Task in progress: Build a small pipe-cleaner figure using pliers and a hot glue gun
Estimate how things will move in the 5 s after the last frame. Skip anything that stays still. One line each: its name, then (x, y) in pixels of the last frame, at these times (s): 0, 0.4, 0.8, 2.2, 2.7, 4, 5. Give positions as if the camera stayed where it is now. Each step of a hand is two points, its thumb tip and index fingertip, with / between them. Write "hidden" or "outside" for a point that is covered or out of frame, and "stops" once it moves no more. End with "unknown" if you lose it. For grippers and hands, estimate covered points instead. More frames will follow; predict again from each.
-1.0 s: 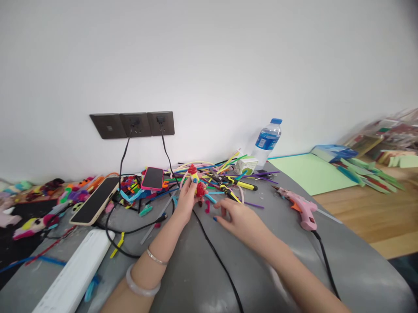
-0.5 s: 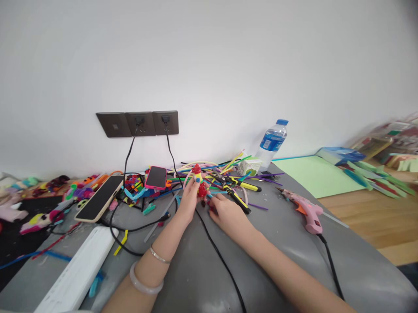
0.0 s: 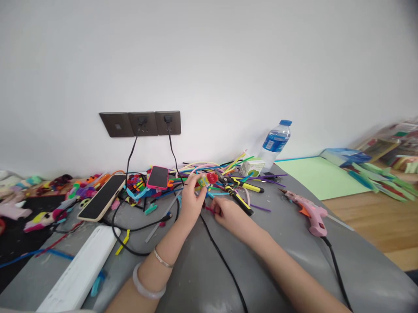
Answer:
red and yellow pipe-cleaner figure: (205, 181) (198, 178) (195, 177) (213, 184) (214, 184) (210, 183) (209, 181)
small red pipe-cleaner piece: (210, 209) (228, 189) (219, 167) (222, 170) (222, 171) hidden hidden
left hand: (205, 187)/(205, 176) (202, 181)/(199, 172) (199, 176)/(199, 174) (215, 185)/(216, 184) (215, 185)/(216, 183) (208, 189)/(207, 181) (205, 187)/(203, 180)
right hand: (220, 215)/(212, 213) (233, 193)/(233, 195) (224, 165)/(227, 165) (224, 171)/(225, 174) (223, 171)/(224, 175) (229, 164)/(225, 172) (222, 184)/(216, 172)

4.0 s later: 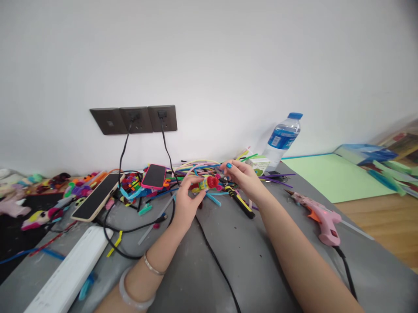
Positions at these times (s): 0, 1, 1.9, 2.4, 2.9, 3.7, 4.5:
right hand: (226, 163)/(222, 172) (218, 186)/(213, 172) (217, 189)/(210, 171) (218, 189)/(211, 172) (218, 187)/(212, 173) (223, 171)/(215, 168) (218, 175)/(220, 176)

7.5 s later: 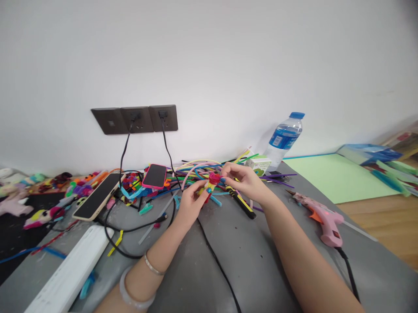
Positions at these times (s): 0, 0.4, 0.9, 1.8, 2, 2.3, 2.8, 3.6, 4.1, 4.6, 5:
red and yellow pipe-cleaner figure: (210, 185) (210, 185) (211, 185) (217, 189) (228, 202) (234, 218) (232, 216) (223, 192) (226, 196) (228, 210) (224, 201)
left hand: (211, 188)/(212, 182) (211, 188)/(211, 182) (211, 189)/(211, 182) (210, 192)/(214, 186) (217, 200)/(224, 197) (224, 211)/(229, 212) (222, 208)/(226, 210) (211, 194)/(219, 190) (216, 197)/(223, 194) (221, 205)/(224, 203) (214, 199)/(221, 196)
right hand: (221, 178)/(225, 181) (221, 179)/(224, 181) (222, 179)/(224, 181) (230, 178)/(223, 172) (240, 164)/(230, 173) (216, 194)/(213, 194) (214, 202)/(212, 201) (236, 159)/(235, 162) (229, 165)/(229, 166) (210, 199)/(207, 199) (214, 183)/(210, 185)

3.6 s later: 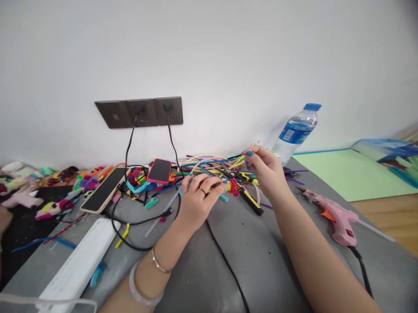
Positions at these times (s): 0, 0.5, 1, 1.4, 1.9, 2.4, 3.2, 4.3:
red and yellow pipe-cleaner figure: (230, 187) (234, 191) (235, 206) (231, 196) (214, 178) (208, 175) (211, 178) (211, 180)
left hand: (218, 189)/(226, 185) (222, 192)/(230, 189) (227, 200)/(231, 199) (220, 194)/(227, 191) (206, 184)/(210, 174) (204, 181)/(207, 169) (209, 185)/(211, 174) (214, 179)/(213, 174)
right hand: (245, 153)/(243, 156) (238, 159)/(237, 161) (216, 194)/(214, 194) (221, 178)/(217, 180) (227, 162)/(221, 167) (221, 177)/(214, 164) (222, 183)/(217, 168) (222, 170)/(224, 174)

